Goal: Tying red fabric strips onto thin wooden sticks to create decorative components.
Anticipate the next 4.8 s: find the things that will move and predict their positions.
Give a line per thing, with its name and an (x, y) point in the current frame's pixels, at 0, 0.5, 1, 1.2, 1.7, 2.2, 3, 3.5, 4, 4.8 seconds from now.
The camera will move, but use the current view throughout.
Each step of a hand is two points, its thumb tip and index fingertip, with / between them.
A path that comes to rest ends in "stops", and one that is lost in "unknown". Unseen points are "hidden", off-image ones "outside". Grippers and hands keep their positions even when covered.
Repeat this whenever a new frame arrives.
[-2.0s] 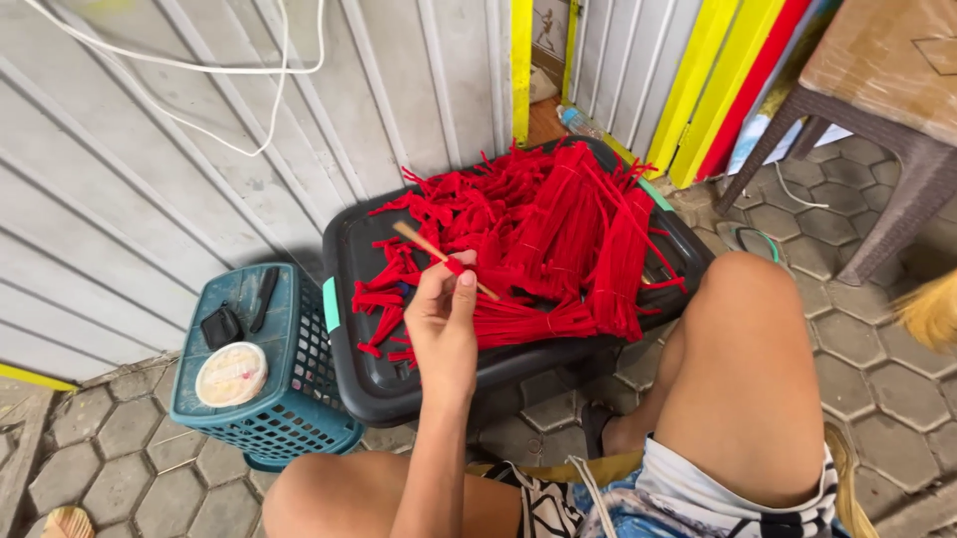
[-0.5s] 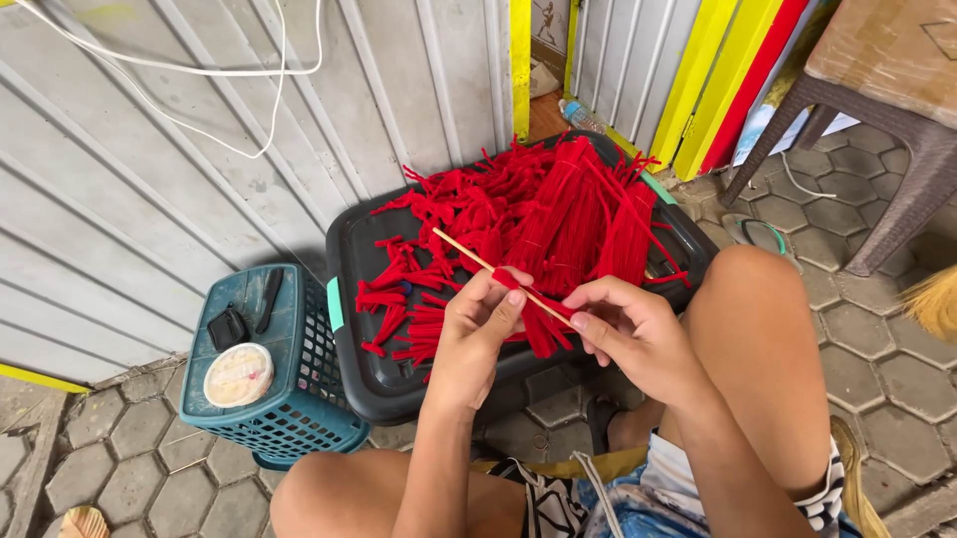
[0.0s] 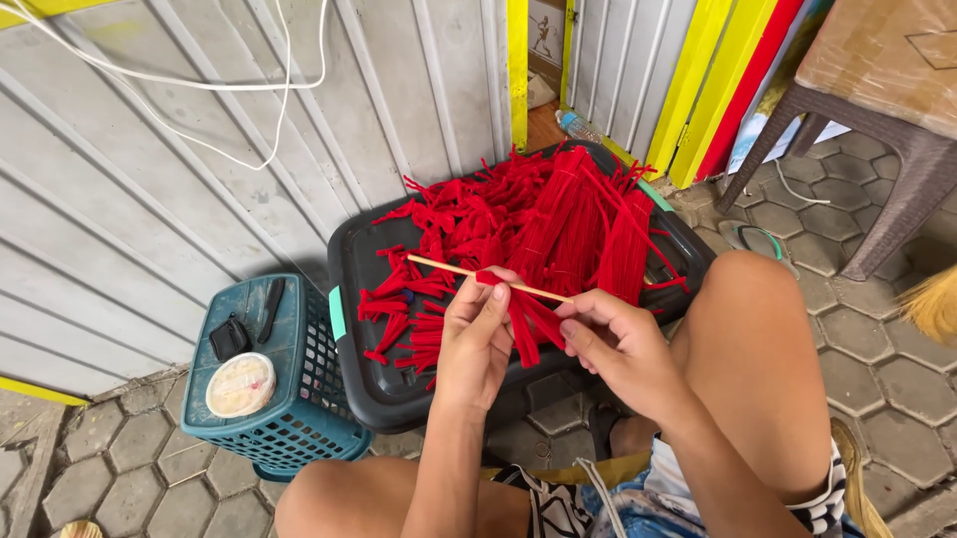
thin wooden stick: (490, 279) (497, 283) (501, 282) (560, 312) (570, 320) (581, 329) (552, 337) (526, 300) (507, 293) (515, 290)
coiled red fuzzy strips: (493, 282) (497, 283) (507, 286) (564, 315) (576, 340) (589, 328) (558, 340) (538, 309) (527, 303) (577, 303)
left hand: (500, 289)/(511, 279) (501, 287)/(519, 282) (516, 290)/(529, 286) (570, 327)/(578, 310) (585, 347)/(591, 336) (591, 340)/(598, 324) (563, 346)/(566, 339) (537, 309)/(541, 300) (529, 302)/(534, 296) (567, 303)/(576, 302)
right hand: (567, 325)/(556, 315) (573, 342)/(563, 333) (586, 337)/(583, 332) (638, 292)/(632, 292) (556, 325)/(554, 336) (596, 306)/(590, 298) (581, 317)/(574, 329) (547, 336)/(543, 333) (549, 328)/(547, 331) (585, 295)/(584, 296)

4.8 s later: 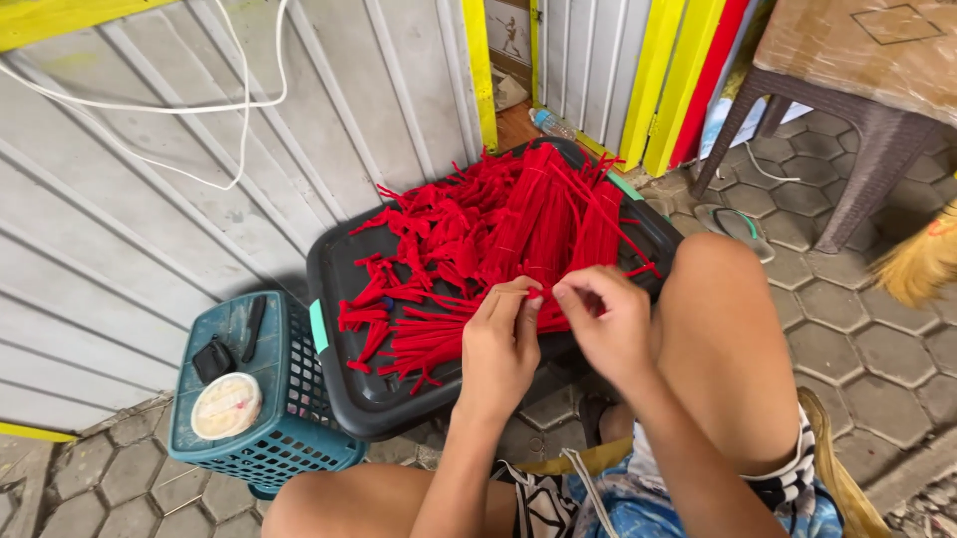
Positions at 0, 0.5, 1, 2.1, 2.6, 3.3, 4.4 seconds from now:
thin wooden stick: (478, 289) (484, 287) (488, 310) (331, 387) (258, 520) (360, 501) outside
coiled red fuzzy strips: (541, 297) (495, 291) (514, 324) (368, 402) (290, 528) (356, 510) outside
left hand: (530, 298)/(538, 296) (492, 290)/(499, 286) (514, 317)/(519, 305) (357, 397)/(358, 402) outside/(253, 527) outside/(342, 498) outside
right hand: (551, 289)/(549, 290) (570, 289)/(557, 277) (541, 318)/(531, 307) (404, 414)/(407, 405) (342, 499)/(341, 507) (402, 484)/(394, 483) outside

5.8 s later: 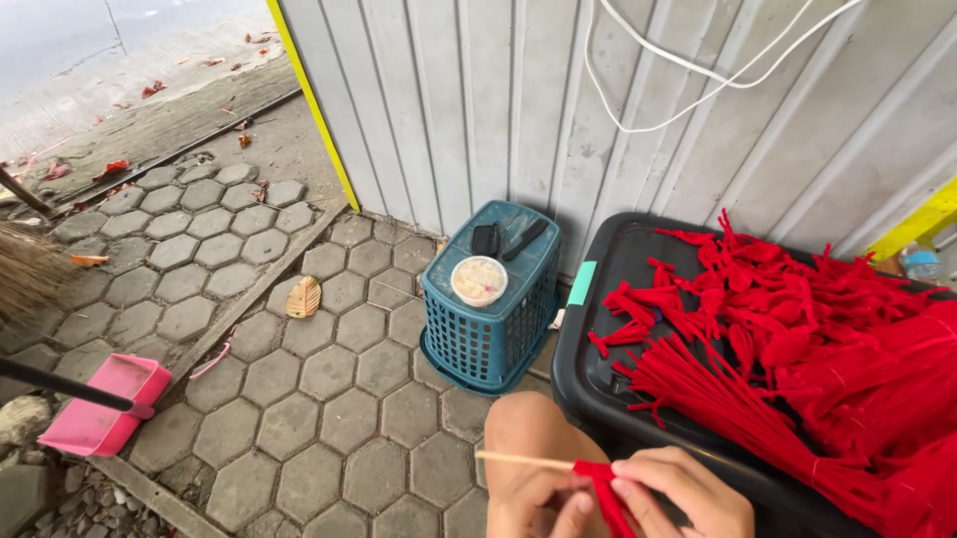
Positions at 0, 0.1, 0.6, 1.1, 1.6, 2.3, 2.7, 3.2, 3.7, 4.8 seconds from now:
thin wooden stick: (556, 465) (576, 451) (584, 480) (610, 484) (542, 462) (544, 460) (555, 464) (570, 467) (880, 479) (784, 439)
coiled red fuzzy strips: (598, 475) (611, 463) (598, 479) (622, 483) (839, 423) (803, 428) (761, 439) (768, 443) hidden hidden
left hand: (586, 489)/(585, 487) (590, 501)/(591, 499) (574, 484)/(579, 475) (585, 492)/(599, 489) (533, 472)/(545, 461) (534, 469)/(545, 460) (545, 472)/(556, 463) (560, 475)/(572, 464) (830, 462)/(830, 462) (712, 436)/(727, 404)
right hand: (619, 468)/(612, 470) (629, 463)/(626, 462) (612, 492)/(608, 445) (602, 497)/(597, 481) (814, 414)/(819, 400) (785, 420)/(780, 419) (746, 438)/(739, 427) (752, 436)/(747, 428) (802, 463)/(795, 462) (768, 453)/(769, 445)

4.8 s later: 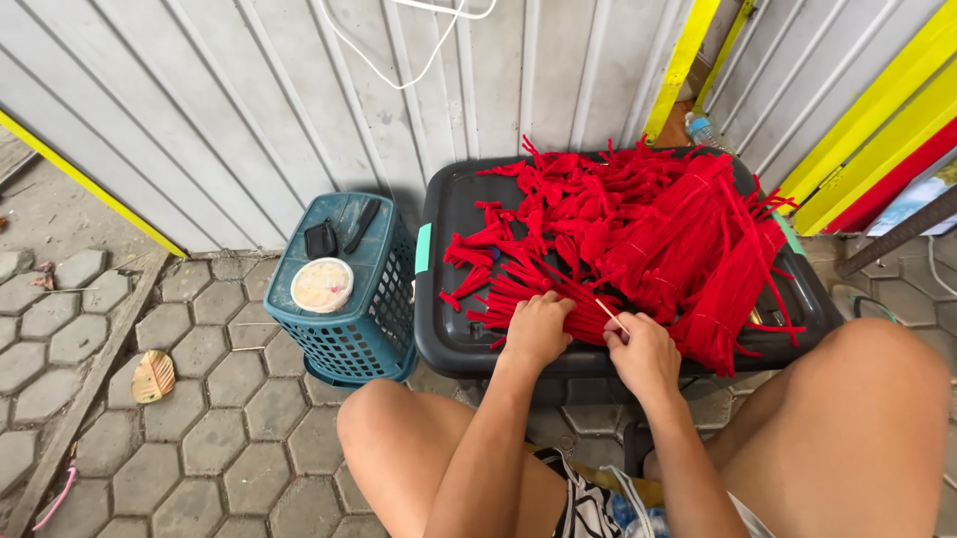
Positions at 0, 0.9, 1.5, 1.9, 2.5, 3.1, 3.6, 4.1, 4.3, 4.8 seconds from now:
thin wooden stick: (616, 320) (783, 304) (656, 298) (642, 299) (593, 310) (675, 305) (655, 314) (553, 346) (564, 346) (584, 334)
long red fuzzy strips: hidden (694, 213) (576, 261) (581, 276) (539, 311) (577, 336) (573, 338) (514, 326) (489, 318) (461, 312)
left hand: (568, 341)/(571, 309) (574, 327)/(579, 303) (567, 270)/(580, 278) (548, 264)/(551, 263) (529, 254)/(549, 259) (612, 304)/(625, 326) (605, 305)/(618, 329) (451, 255)/(466, 259) (392, 254)/(400, 255) (343, 271)/(352, 264)
right hand: (609, 336)/(608, 329) (730, 282)/(738, 278) (622, 300)/(625, 291) (610, 301)/(610, 296) (575, 323)/(567, 317) (629, 298)/(632, 290) (620, 304)/(615, 288) (536, 343)/(537, 367) (543, 344)/(550, 369) (561, 345)/(558, 349)

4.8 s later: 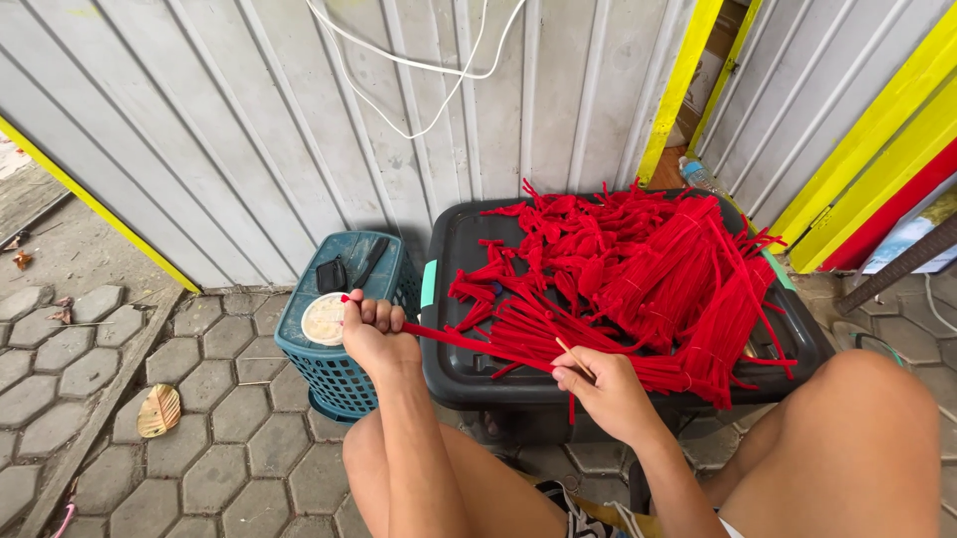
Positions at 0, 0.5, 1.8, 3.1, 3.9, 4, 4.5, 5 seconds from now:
thin wooden stick: (577, 362) (594, 354) (639, 333) (632, 344) (546, 373) (540, 376) (537, 378) (555, 370)
long red fuzzy strips: (461, 341) (515, 371) (557, 409) (538, 408) (489, 356) (475, 357) (444, 362) (432, 355)
left hand: (351, 302)/(359, 296) (433, 287)/(449, 286) (592, 324)/(604, 345) (598, 348)/(602, 371) (412, 288)/(413, 296) (378, 289)/(385, 295) (324, 309)/(334, 309) (315, 312)/(324, 313)
right hand: (556, 372)/(552, 376) (566, 357)/(562, 356) (607, 332)/(607, 315) (603, 342)/(608, 357) (522, 378)/(517, 394) (523, 379)/(514, 395) (521, 392)/(514, 397) (534, 381)/(535, 391)

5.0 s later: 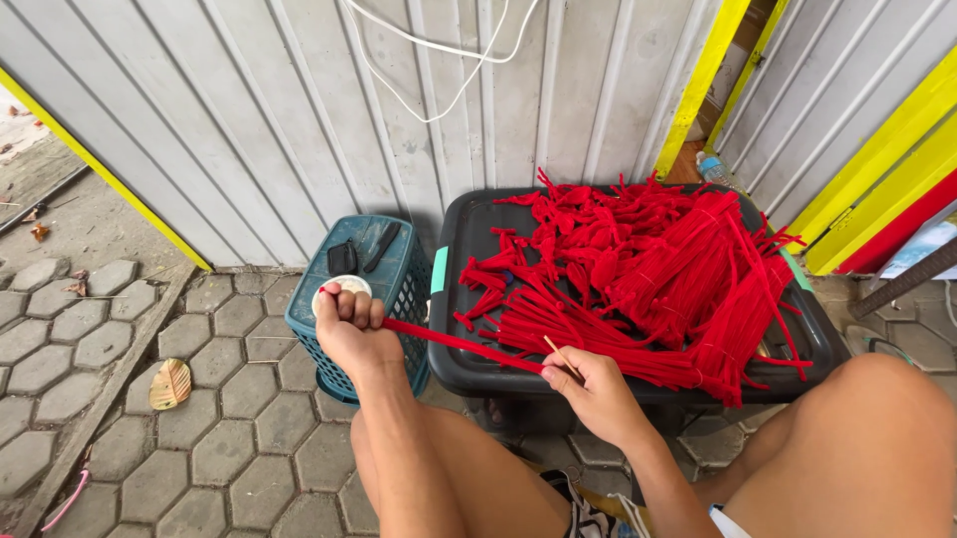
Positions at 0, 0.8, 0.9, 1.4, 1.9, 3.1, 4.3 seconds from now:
thin wooden stick: (567, 362) (617, 336) (621, 344) (638, 354) (643, 336) hidden (613, 363)
long red fuzzy strips: (444, 341) (580, 337) (578, 344) (594, 340) (602, 342) (596, 331) (560, 334)
left hand: (328, 293)/(338, 294) (582, 315)/(588, 336) (581, 317)/(590, 339) (592, 320)/(600, 347) (602, 331)/(606, 362) (596, 323)/(616, 331) (514, 295)/(525, 296)
right hand: (545, 371)/(546, 382) (593, 340)/(586, 339) (591, 344)/(588, 339) (607, 338)/(604, 338) (617, 333)/(613, 329) (582, 344)/(574, 342) (590, 374)/(591, 367)

